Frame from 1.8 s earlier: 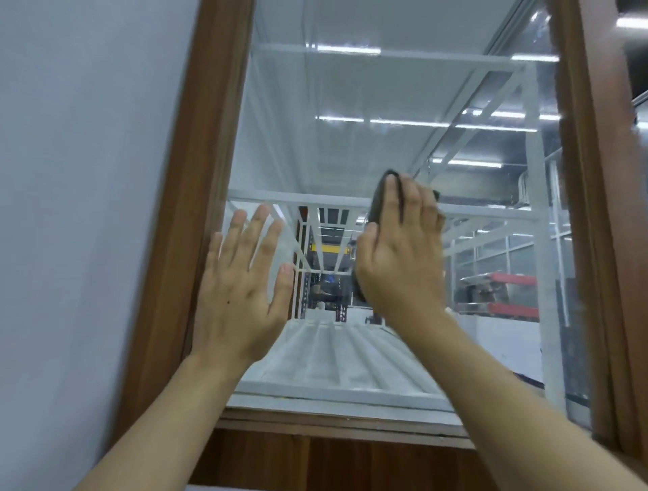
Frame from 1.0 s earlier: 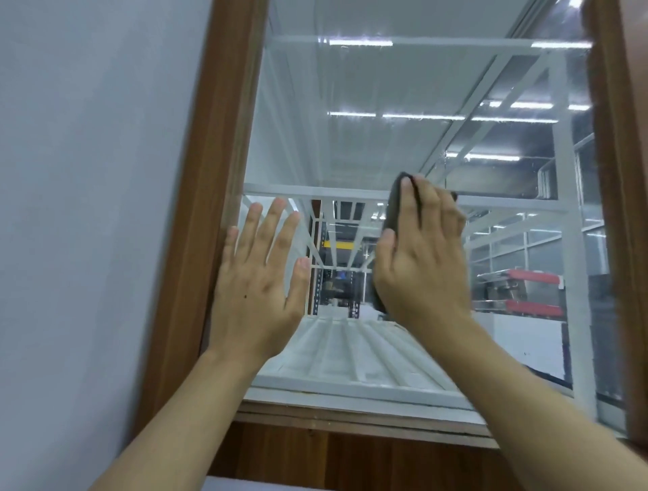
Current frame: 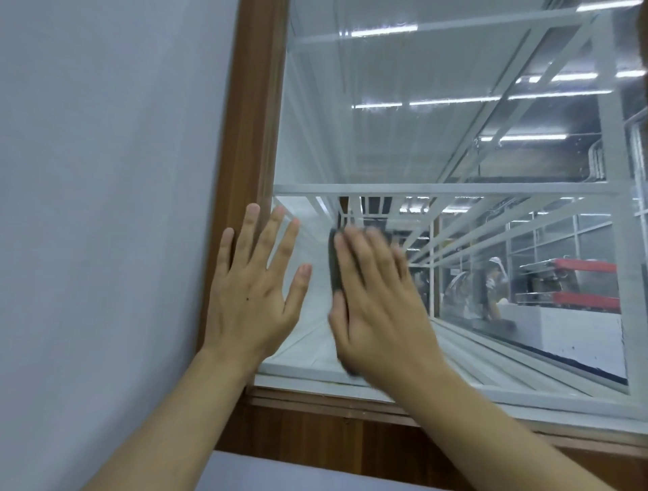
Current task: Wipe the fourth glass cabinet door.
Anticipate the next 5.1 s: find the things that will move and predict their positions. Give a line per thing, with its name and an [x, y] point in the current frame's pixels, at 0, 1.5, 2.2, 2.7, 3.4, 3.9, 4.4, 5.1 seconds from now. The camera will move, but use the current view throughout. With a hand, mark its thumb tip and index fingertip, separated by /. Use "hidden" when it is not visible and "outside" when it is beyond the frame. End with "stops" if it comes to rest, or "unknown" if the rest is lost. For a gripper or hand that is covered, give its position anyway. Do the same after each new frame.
dark gray cleaning cloth: [354, 294] [350, 260] [309, 261] [309, 353] [332, 385] [423, 399] [603, 422] outside
left hand: [301, 264]/[287, 217] [281, 265]/[270, 217] [249, 262]/[246, 217] [243, 264]/[243, 222] [248, 288]/[237, 245] [349, 315]/[332, 268] [506, 336]/[472, 278] [534, 365]/[518, 320]
right hand: [345, 291]/[358, 234] [331, 256]/[354, 204] [294, 257]/[301, 210] [283, 364]/[259, 329] [321, 411]/[305, 399] [414, 423]/[400, 413] [582, 433]/[559, 419] [641, 478]/[616, 452]

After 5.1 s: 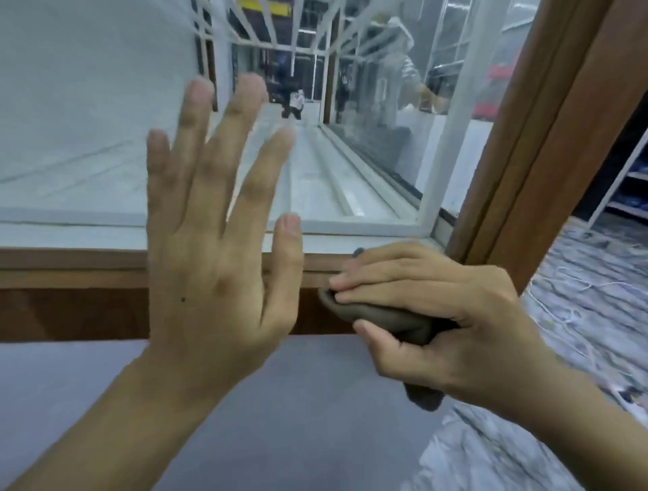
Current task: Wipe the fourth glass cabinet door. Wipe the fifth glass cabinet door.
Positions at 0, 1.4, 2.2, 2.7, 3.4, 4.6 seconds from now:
dark gray cleaning cloth: [390, 322] outside outside [545, 110] outside hidden
left hand: [282, 203]/[279, 132] outside [624, 141]/[601, 167] [513, 74]/[474, 100] unknown
right hand: [358, 313]/[345, 293] outside [643, 157]/[627, 151] [515, 101]/[504, 91] outside unknown

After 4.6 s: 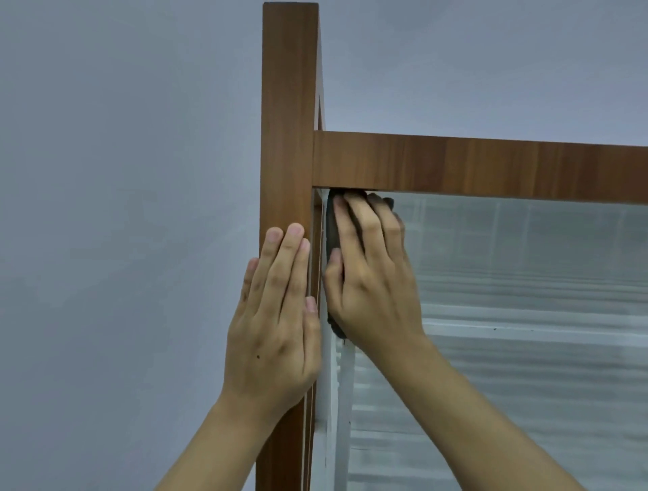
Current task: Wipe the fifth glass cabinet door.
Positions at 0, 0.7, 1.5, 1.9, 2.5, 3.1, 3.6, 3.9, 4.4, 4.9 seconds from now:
dark gray cleaning cloth: [350, 253] [342, 294] [425, 361] [469, 362] [479, 255] [448, 345] [496, 354] [453, 338] [483, 374] [549, 354]
left hand: [303, 293]/[294, 234] [302, 292]/[294, 235] [316, 292]/[301, 236] [380, 289]/[373, 243] [389, 288]/[372, 242] [391, 288]/[372, 241] [388, 288]/[371, 241] [394, 290]/[371, 240] [392, 291]/[371, 242] [461, 308]/[453, 259]
right hand: [342, 245]/[353, 193] [336, 289]/[338, 236] [417, 351]/[420, 302] [464, 355]/[455, 317] [476, 249]/[486, 206] [446, 341]/[443, 294] [488, 344]/[482, 298] [443, 336]/[448, 289] [466, 374]/[465, 327] [533, 349]/[530, 302]

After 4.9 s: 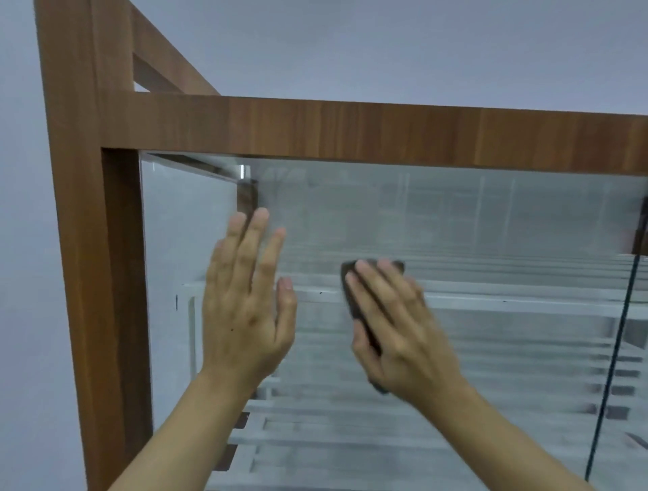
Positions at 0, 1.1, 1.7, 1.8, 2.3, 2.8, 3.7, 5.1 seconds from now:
dark gray cleaning cloth: [369, 316] [340, 279] [392, 302] [391, 242] [382, 249] [418, 296] [456, 332] [550, 314]
left hand: [282, 272]/[271, 223] [285, 273]/[279, 225] [287, 272]/[277, 225] [286, 272]/[277, 225] [285, 273]/[278, 225] [327, 267]/[314, 224] [390, 274]/[378, 228] [462, 331]/[457, 283]
right hand: [358, 311]/[355, 266] [332, 281]/[339, 233] [385, 292]/[390, 247] [385, 239]/[401, 196] [370, 250]/[387, 202] [410, 295]/[417, 249] [449, 332]/[447, 285] [545, 304]/[554, 261]

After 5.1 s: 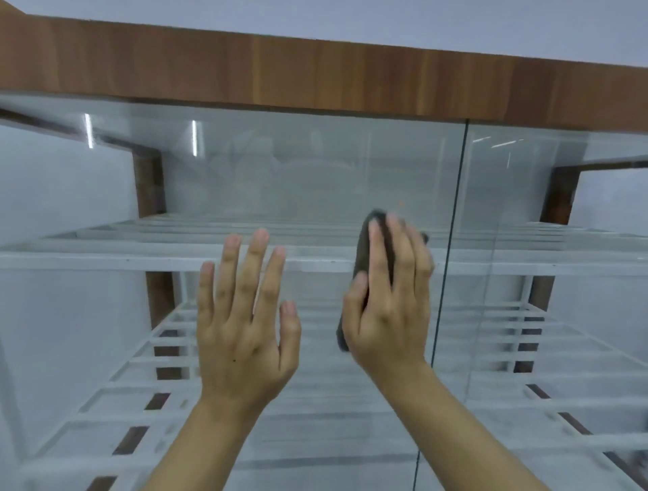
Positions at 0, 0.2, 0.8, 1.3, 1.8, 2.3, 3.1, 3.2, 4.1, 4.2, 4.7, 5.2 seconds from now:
dark gray cleaning cloth: [375, 273] [390, 199] [385, 285] [381, 327] [373, 348] [369, 335] [380, 374] [372, 333] [320, 348] [281, 388] [276, 425] [289, 461]
left hand: [282, 294]/[272, 244] [291, 298]/[274, 249] [302, 274]/[284, 227] [300, 273]/[284, 228] [292, 376]/[282, 332] [291, 378]/[278, 337] [290, 380]/[280, 338] [289, 379]/[278, 336] [213, 377]/[206, 337] stops
right hand: [369, 264]/[382, 219] [387, 199]/[406, 152] [374, 276]/[388, 230] [372, 322]/[385, 278] [364, 342]/[377, 299] [366, 334]/[384, 295] [375, 369]/[393, 328] [367, 334]/[386, 296] [316, 349]/[336, 310] [275, 390]/[287, 345] [272, 423]/[280, 380] [280, 456]/[285, 414]

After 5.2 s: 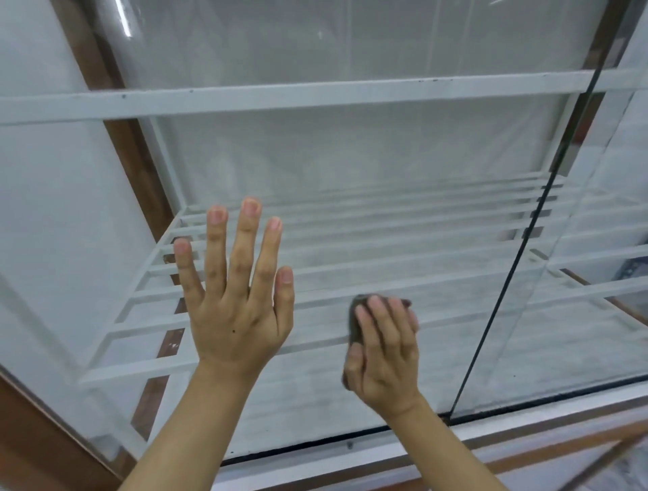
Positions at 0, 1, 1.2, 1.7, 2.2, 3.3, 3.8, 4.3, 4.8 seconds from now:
dark gray cleaning cloth: [369, 334] [380, 281] [266, 259] [237, 309] [258, 338] [220, 264] [165, 256] [124, 259] [142, 293]
left hand: [275, 263]/[262, 213] [186, 293]/[177, 247] [170, 292]/[138, 243] [172, 293]/[137, 246] [173, 294]/[139, 247] [74, 306]/[5, 258] [86, 306]/[11, 259] [77, 309]/[7, 260] [71, 311]/[4, 261]
right hand: [355, 332]/[357, 292] [373, 277]/[399, 235] [258, 266]/[268, 208] [235, 311]/[227, 262] [264, 342]/[236, 304] [215, 265]/[229, 211] [155, 256]/[174, 195] [119, 267]/[114, 205] [137, 301]/[123, 242]

